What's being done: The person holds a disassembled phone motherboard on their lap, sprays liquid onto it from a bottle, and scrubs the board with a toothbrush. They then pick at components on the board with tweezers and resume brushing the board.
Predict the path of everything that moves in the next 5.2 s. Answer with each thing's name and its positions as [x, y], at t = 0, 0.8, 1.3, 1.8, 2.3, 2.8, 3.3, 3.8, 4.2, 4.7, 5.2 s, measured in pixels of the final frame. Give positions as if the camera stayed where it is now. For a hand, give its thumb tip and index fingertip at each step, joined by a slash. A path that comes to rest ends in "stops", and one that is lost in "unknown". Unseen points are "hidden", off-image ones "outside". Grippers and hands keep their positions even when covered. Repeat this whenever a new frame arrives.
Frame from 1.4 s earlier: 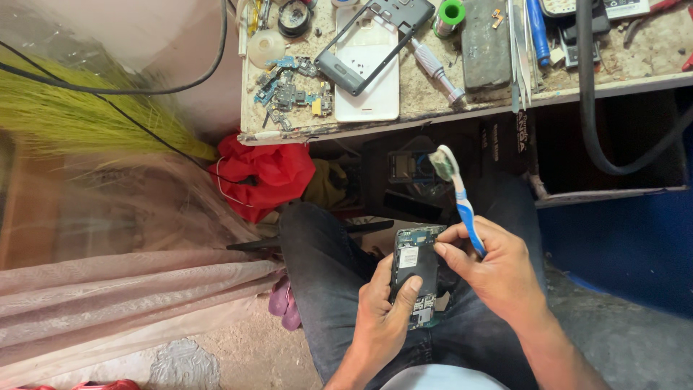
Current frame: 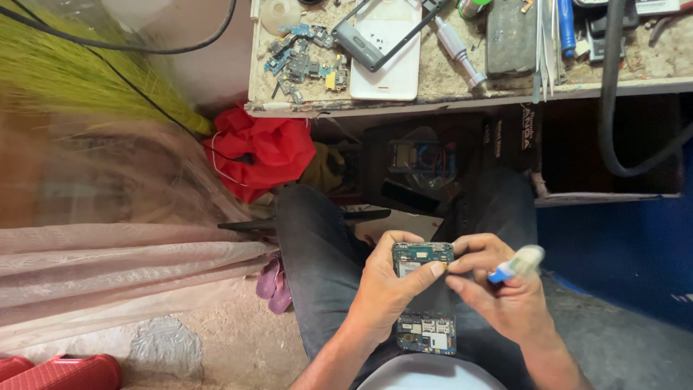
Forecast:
disassembled phone with exposed circuit board: [424, 298] [424, 284] [415, 283] [414, 301] [408, 326] [409, 326] [412, 328] [412, 330] [412, 329] [410, 329] [416, 331]
blue and white toothbrush: [505, 273] [467, 244] [451, 236] [435, 246] [413, 265] [406, 261] [401, 264] [397, 264] [404, 258] stops
left hand: [438, 265]/[423, 245] [436, 258]/[417, 229] [431, 255]/[410, 219] [427, 273]/[408, 243] [418, 303]/[399, 280] [415, 302]/[398, 283] [416, 307]/[403, 282] [414, 308]/[404, 285] [417, 306]/[404, 283] [411, 307]/[400, 285] [410, 309]/[410, 289]
right hand: [456, 280]/[457, 268] [505, 256]/[505, 235] [450, 248]/[445, 231] [436, 262]/[434, 250] [426, 290]/[426, 282] [423, 290]/[420, 279] [421, 300]/[429, 283] [420, 302]/[426, 285] [422, 299]/[426, 282] [425, 302]/[430, 284] [429, 306]/[436, 289]

